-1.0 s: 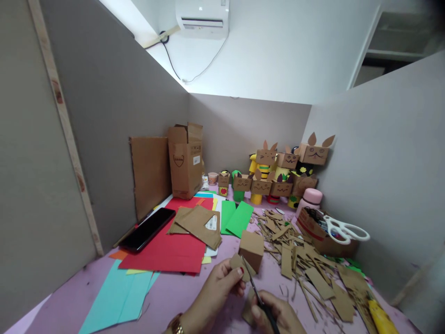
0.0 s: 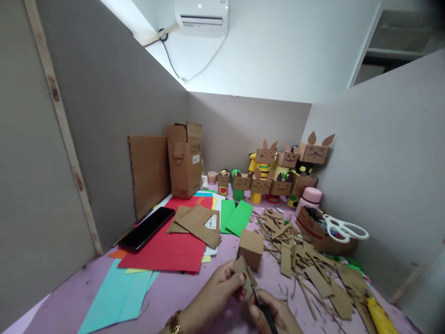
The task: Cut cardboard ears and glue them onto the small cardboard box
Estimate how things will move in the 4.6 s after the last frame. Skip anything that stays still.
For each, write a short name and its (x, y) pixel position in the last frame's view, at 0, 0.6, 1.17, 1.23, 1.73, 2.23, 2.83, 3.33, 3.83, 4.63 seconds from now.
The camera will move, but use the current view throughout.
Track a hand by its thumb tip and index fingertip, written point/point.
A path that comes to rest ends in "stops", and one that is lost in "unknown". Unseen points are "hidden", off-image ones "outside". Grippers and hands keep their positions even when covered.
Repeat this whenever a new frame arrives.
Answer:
black-handled scissors: (258, 301) (257, 298) (259, 299) (258, 300) (257, 299) (258, 299) (259, 299) (271, 287) (271, 289) (268, 288)
small cardboard ear piece: (243, 276) (245, 277) (245, 277) (244, 278) (243, 280) (241, 279) (240, 278) (246, 281) (253, 288) (249, 290)
left hand: (249, 277)/(245, 286) (253, 282)/(250, 289) (250, 281)/(248, 284) (249, 281)/(247, 283) (248, 287)/(247, 286) (243, 291)/(244, 291) (242, 289)/(241, 291) (244, 296)/(247, 296) (245, 265)/(245, 286) (247, 269)/(248, 291)
right hand: (249, 309)/(250, 318) (250, 307)/(245, 310) (249, 304)/(247, 314) stops

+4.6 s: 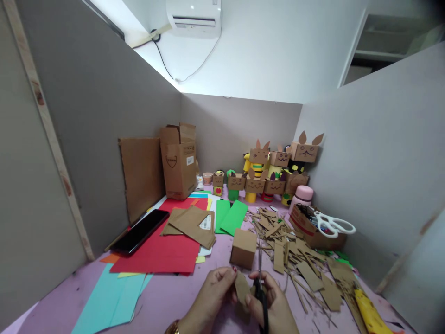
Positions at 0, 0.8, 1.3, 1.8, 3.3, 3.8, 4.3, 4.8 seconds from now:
black-handled scissors: (260, 286) (263, 287) (252, 293) (243, 299) (246, 303) stops
small cardboard ear piece: (242, 289) (246, 286) (228, 269) (227, 270) (229, 275) (230, 275) (230, 277) (231, 279)
left hand: (239, 268)/(241, 289) (248, 288)/(251, 280) (233, 266)/(228, 273) (231, 265)/(227, 271) (234, 272)/(228, 276) (234, 274)/(229, 277) stops
right hand: (242, 294)/(250, 280) (251, 292)/(248, 296) unknown

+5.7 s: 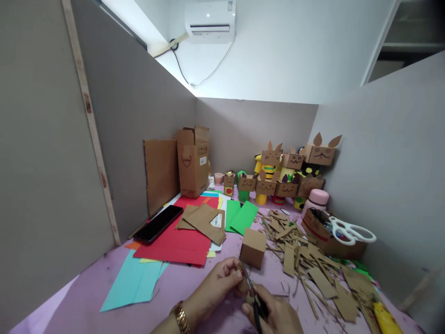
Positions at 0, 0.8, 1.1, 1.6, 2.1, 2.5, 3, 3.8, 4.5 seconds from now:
black-handled scissors: (254, 297) (256, 298) (256, 299) (254, 297) (263, 285) (267, 288) (267, 288) (277, 280) (274, 280)
small cardboard ear piece: (242, 277) (242, 282) (242, 283) (242, 281) (249, 282) (261, 284) (253, 282) (254, 290) (252, 287)
left hand: (246, 273)/(243, 279) (248, 277)/(245, 283) (248, 278)/(246, 284) (246, 272)/(242, 280) (252, 279)/(256, 282) (254, 286)/(263, 274) (252, 275)/(247, 280) (256, 292)/(248, 288) (259, 292)/(251, 291)
right hand: (244, 303)/(246, 300) (246, 307)/(247, 303) (244, 305)/(248, 305) (242, 304)/(244, 300) (251, 287)/(245, 279) (250, 288)/(255, 276) (247, 290)/(252, 285) (258, 282)/(265, 274) (256, 283)/(261, 273)

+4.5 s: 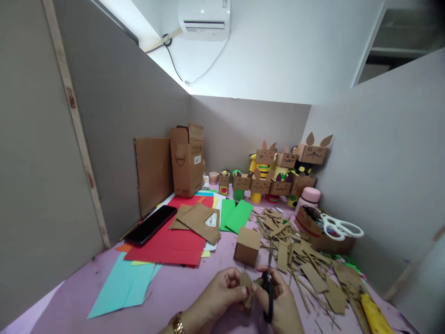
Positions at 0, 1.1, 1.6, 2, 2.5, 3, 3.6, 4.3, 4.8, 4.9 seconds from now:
black-handled scissors: (268, 278) (249, 290) (249, 292) (250, 293) (250, 294) stops
small cardboard ear piece: (246, 287) (233, 268) (235, 270) (236, 271) (238, 273) stops
left hand: (253, 291)/(245, 290) (238, 264)/(234, 273) (242, 271)/(238, 279) (242, 270)/(238, 277) (241, 269)/(238, 278) (243, 273)/(239, 280) (244, 273)/(240, 282) (242, 269)/(241, 281) (243, 272)/(238, 282) (243, 274)/(238, 284)
right hand: (251, 282)/(255, 272) (235, 302)/(239, 290) (236, 302)/(239, 290) (236, 299)/(238, 295) (238, 301)/(238, 294) (238, 298)/(242, 297) (243, 301)/(243, 297) (240, 301)/(242, 302) (237, 304)/(242, 304) (237, 304)/(242, 304)

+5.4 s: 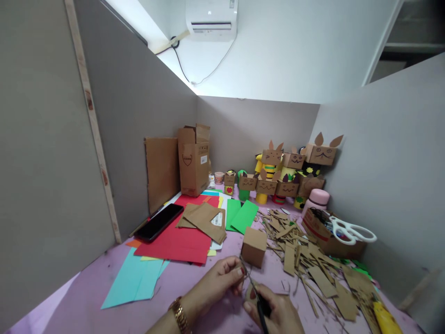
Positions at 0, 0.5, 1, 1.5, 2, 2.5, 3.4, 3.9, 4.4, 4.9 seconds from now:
black-handled scissors: (258, 296) (268, 285) (267, 286) (255, 288) (255, 291) (257, 292) (258, 295) stops
small cardboard ear piece: (243, 273) (244, 279) (248, 278) (237, 261) (239, 264) stops
left hand: (248, 269)/(243, 279) (255, 286)/(248, 290) (258, 287)/(255, 295) (246, 263)/(242, 270) (248, 266)/(243, 274) (249, 269)/(244, 272) (247, 266)/(244, 274) (248, 268)/(243, 275) (249, 271)/(244, 278) (248, 273)/(244, 278)
right hand: (245, 302)/(250, 307) (253, 284)/(256, 282) (249, 287)/(255, 293) (246, 303)/(246, 294) (248, 301)/(246, 293) (245, 299)/(247, 297) (246, 300)/(251, 305) (249, 304)/(251, 307) (246, 303)/(247, 304) (248, 304)/(249, 304)

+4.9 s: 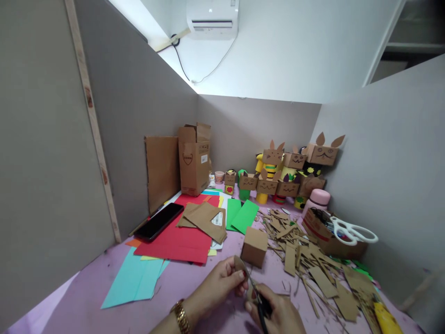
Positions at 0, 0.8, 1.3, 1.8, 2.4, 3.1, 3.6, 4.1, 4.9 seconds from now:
black-handled scissors: (258, 296) (258, 296) (258, 294) (258, 295) (271, 285) (275, 283) (263, 286) (254, 294) (256, 296)
small cardboard ear piece: (241, 266) (244, 269) (244, 269) (245, 271) (252, 281) (255, 281) (247, 275) (241, 266) (243, 265)
left hand: (249, 273)/(245, 278) (251, 271)/(249, 279) (250, 268)/(249, 277) (251, 272)/(248, 283) (257, 279)/(256, 291) (253, 274)/(252, 277) (249, 278)/(248, 281) (245, 263)/(242, 271) (248, 265)/(247, 275)
right hand: (249, 304)/(249, 304) (246, 307)/(247, 302) (246, 302)/(245, 298) (246, 303)/(248, 303) (255, 287)/(257, 280) (257, 284)/(262, 277) (248, 292)/(251, 287) (241, 304)/(244, 300) (241, 305)/(246, 301)

